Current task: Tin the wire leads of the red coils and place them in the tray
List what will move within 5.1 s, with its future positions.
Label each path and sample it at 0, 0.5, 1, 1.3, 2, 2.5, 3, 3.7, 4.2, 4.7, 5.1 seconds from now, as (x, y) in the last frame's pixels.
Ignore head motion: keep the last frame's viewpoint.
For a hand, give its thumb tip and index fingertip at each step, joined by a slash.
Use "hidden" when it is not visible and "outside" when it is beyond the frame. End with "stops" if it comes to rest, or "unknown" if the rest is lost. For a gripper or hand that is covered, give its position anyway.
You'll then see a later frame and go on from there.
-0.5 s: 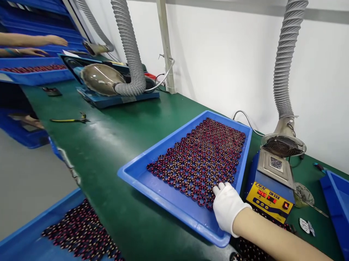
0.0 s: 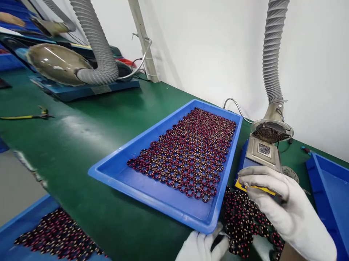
red wire-wound ring coil: hidden (256, 192) (277, 169) (270, 169) (263, 164) (263, 162) (254, 166) (256, 165) (257, 168) (257, 170) (260, 165)
right hand: (252, 192)/(240, 184) (277, 170)/(269, 160) (286, 172)/(276, 160) (276, 178)/(270, 168) (271, 169)/(266, 155) (268, 171)/(256, 157) (263, 167)/(251, 156) (267, 168)/(257, 160) (267, 169)/(256, 159) (266, 174)/(255, 165) (252, 170)/(265, 168)

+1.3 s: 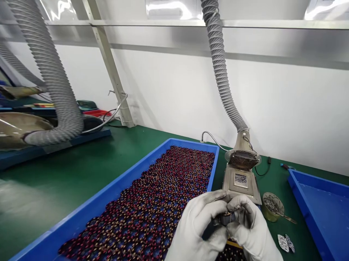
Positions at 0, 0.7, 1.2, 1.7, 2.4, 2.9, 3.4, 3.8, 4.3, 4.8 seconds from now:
red wire-wound ring coil: (228, 217) (219, 213) (215, 213) (208, 220) (215, 216) (210, 223) (211, 225) (221, 213) (219, 220) (211, 229)
left hand: (219, 220)/(227, 208) (211, 219)/(218, 207) (208, 223)/(213, 214) (193, 205)/(196, 207) (214, 229)/(220, 204) (200, 229)/(207, 215) (198, 229)/(202, 213) (191, 215)/(194, 207) (203, 209)/(202, 192) (206, 216)/(208, 203)
right hand: (229, 231)/(229, 214) (223, 221)/(224, 199) (220, 224)/(214, 205) (215, 221)/(208, 205) (225, 217)/(218, 207) (218, 222)/(212, 208) (219, 229)/(214, 216) (213, 223)/(227, 215) (210, 225)/(219, 234) (204, 235)/(214, 244)

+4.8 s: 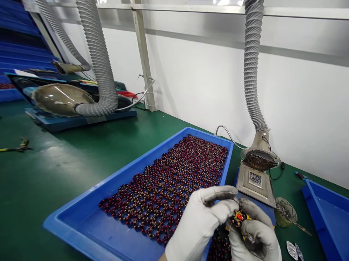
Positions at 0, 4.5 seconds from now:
red wire-wound ring coil: (238, 217) (252, 178)
right hand: (229, 221)/(241, 231) (264, 181)/(254, 180)

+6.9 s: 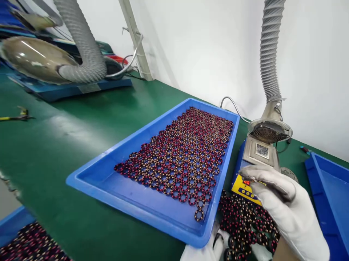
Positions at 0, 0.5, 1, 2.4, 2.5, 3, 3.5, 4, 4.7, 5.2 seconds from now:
red wire-wound ring coil: (219, 240) (252, 168) (253, 166) (246, 171) (246, 173) (245, 167) (240, 168) (237, 165) (242, 167) (239, 172)
left hand: (216, 243)/(223, 235) (238, 176)/(247, 170) (240, 169)/(256, 159) (242, 170)/(251, 165) (245, 172)/(253, 169) (237, 168)/(250, 159) (226, 155)/(232, 155) (234, 167)/(245, 150) (227, 158)/(236, 156) (236, 162)/(242, 164)
right hand: (255, 189)/(246, 179) (264, 172)/(254, 161) (251, 169)/(255, 161) (248, 170)/(252, 162) (247, 171)/(253, 170) (250, 168)/(242, 157) (248, 171)/(238, 161) (243, 170)/(238, 160) (251, 168)/(240, 157) (248, 173)/(237, 157)

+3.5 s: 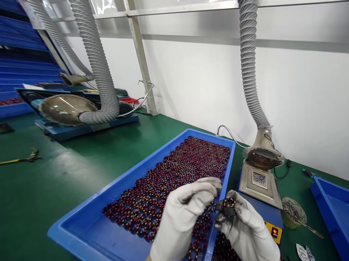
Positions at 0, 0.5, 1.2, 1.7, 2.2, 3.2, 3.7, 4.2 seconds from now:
red wire-wound ring coil: (228, 207) (226, 203) (231, 205) (226, 212) (232, 212) (233, 212) (239, 208) (238, 214)
left hand: (212, 193)/(218, 193) (223, 206)/(231, 187) (215, 197)/(222, 195) (224, 201)/(228, 203) (224, 213)/(233, 215) (220, 211)/(227, 198) (217, 202)/(218, 188) (224, 193)/(223, 180)
right hand: (236, 210)/(228, 197) (232, 208)/(229, 196) (239, 206)/(229, 193) (234, 213)/(225, 194) (239, 217)/(232, 200) (242, 215)/(234, 201) (232, 214)/(246, 213) (230, 216)/(240, 226)

